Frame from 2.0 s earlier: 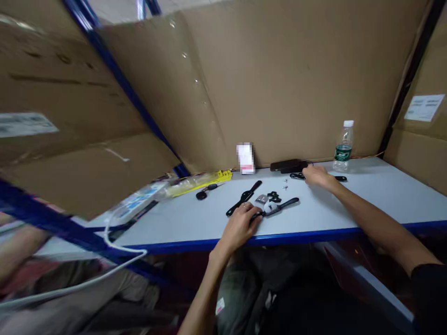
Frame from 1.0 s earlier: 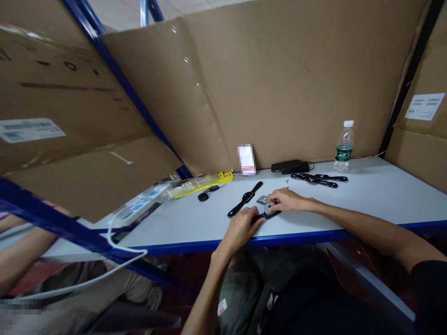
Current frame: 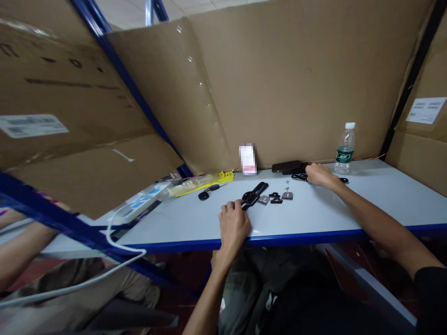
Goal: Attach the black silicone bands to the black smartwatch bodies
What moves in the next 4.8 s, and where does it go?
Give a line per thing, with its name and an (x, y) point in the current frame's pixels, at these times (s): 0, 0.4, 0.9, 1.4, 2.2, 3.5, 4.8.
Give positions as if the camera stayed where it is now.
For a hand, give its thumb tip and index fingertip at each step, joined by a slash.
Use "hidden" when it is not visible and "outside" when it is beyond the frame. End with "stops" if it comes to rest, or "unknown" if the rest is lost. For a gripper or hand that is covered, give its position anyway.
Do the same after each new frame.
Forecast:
black smartwatch with bands: (302, 177) (305, 178) (315, 199) (267, 207) stops
left hand: (240, 212)/(243, 203) (248, 211)/(255, 210) (250, 211)/(254, 207) (261, 214)/(264, 206) stops
right hand: (309, 179)/(308, 175) (313, 181)/(310, 180) (317, 200)/(314, 203) (282, 204)/(275, 209) (281, 207)/(276, 217) (273, 210)/(274, 212) (272, 210)/(272, 213)

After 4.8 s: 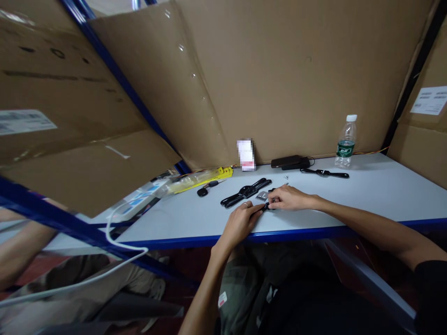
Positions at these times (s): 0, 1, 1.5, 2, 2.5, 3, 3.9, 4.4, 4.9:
black smartwatch with bands: (266, 206) (266, 205) (266, 206) (266, 206) (266, 205) (266, 206) (267, 204) (266, 204) (271, 196)
right hand: (272, 206)/(271, 209) (271, 206)/(271, 207) (270, 207)/(271, 209) (271, 206)/(271, 208) (270, 206)/(270, 205) (270, 207)/(271, 207) (272, 203)/(270, 200) (271, 201)/(271, 201) (311, 167)/(310, 166)

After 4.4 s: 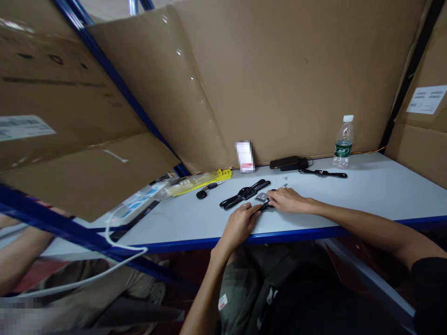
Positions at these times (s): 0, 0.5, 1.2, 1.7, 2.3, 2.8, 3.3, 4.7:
black smartwatch with bands: (265, 205) (270, 197) (254, 196) stops
black smartwatch with bands: (322, 173) (322, 173) (323, 173) (321, 171) (287, 211) (292, 197) (265, 213) (267, 214)
left hand: (258, 212)/(262, 206) (253, 207)/(258, 208) (241, 204)/(243, 205) (238, 210)/(240, 199) (254, 208)/(259, 208) (261, 211)/(262, 203) (264, 216)/(265, 209) (265, 218)/(264, 211)
right hand: (270, 202)/(270, 202) (309, 168)/(309, 166) (330, 182)/(333, 179) (329, 180)/(330, 175) (298, 219)/(302, 208) (302, 205)/(305, 198) (269, 209)/(277, 209) (275, 212)/(271, 216)

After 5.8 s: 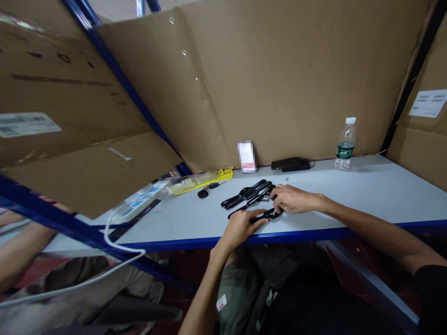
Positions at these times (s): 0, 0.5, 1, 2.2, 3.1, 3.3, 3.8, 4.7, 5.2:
right hand: (282, 205)/(279, 216) (271, 218)/(273, 214) (272, 213)/(269, 213) (271, 214)/(270, 216) (268, 210)/(271, 211) (269, 212)/(269, 214) (271, 211)/(267, 209) (271, 211)/(267, 208) (267, 214)/(269, 214)

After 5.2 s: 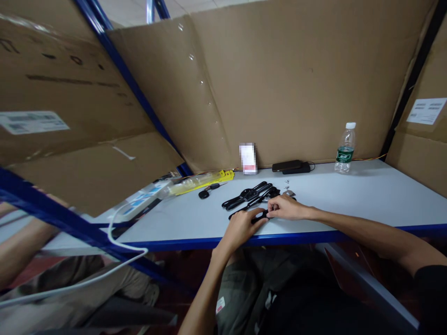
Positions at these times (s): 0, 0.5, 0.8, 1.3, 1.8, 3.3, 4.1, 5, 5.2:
black smartwatch with bands: (246, 193) (246, 193) (246, 193) (246, 193) (246, 193) (241, 194) (241, 185) (230, 191) (227, 193)
black smartwatch with bands: (266, 214) (267, 213) (269, 213) (267, 212) (272, 208) (207, 194) (201, 196) stops
left hand: (265, 218)/(265, 212) (265, 219)/(264, 212) (265, 218)/(265, 212) (263, 217)/(263, 211) (264, 217)/(263, 211) (212, 195)/(207, 204) (207, 195)/(205, 206) (204, 196)/(208, 200) (205, 196)/(208, 200)
right hand: (268, 216)/(270, 216) (273, 212)/(269, 213) (272, 222)/(268, 215) (273, 208)/(268, 211) (284, 184)/(280, 177) (254, 202)/(254, 204) (240, 174)/(241, 177) unknown

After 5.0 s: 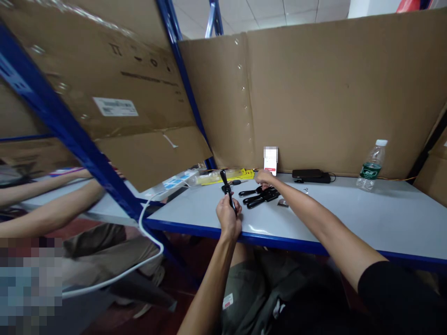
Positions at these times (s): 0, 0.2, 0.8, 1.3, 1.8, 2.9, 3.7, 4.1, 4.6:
black smartwatch with bands: (259, 189) (257, 190) (277, 189) stops
black smartwatch with bands: (228, 190) (229, 189) (266, 192) (286, 215) (285, 214) (282, 215) (284, 205) (274, 202) (281, 215)
left hand: (231, 191)/(233, 195) (231, 191)/(233, 195) (265, 201)/(262, 199) (277, 219)/(279, 213) (276, 218)/(279, 215) (271, 218)/(275, 208) (294, 208)/(293, 216) (271, 206)/(269, 211) (275, 214)/(274, 215)

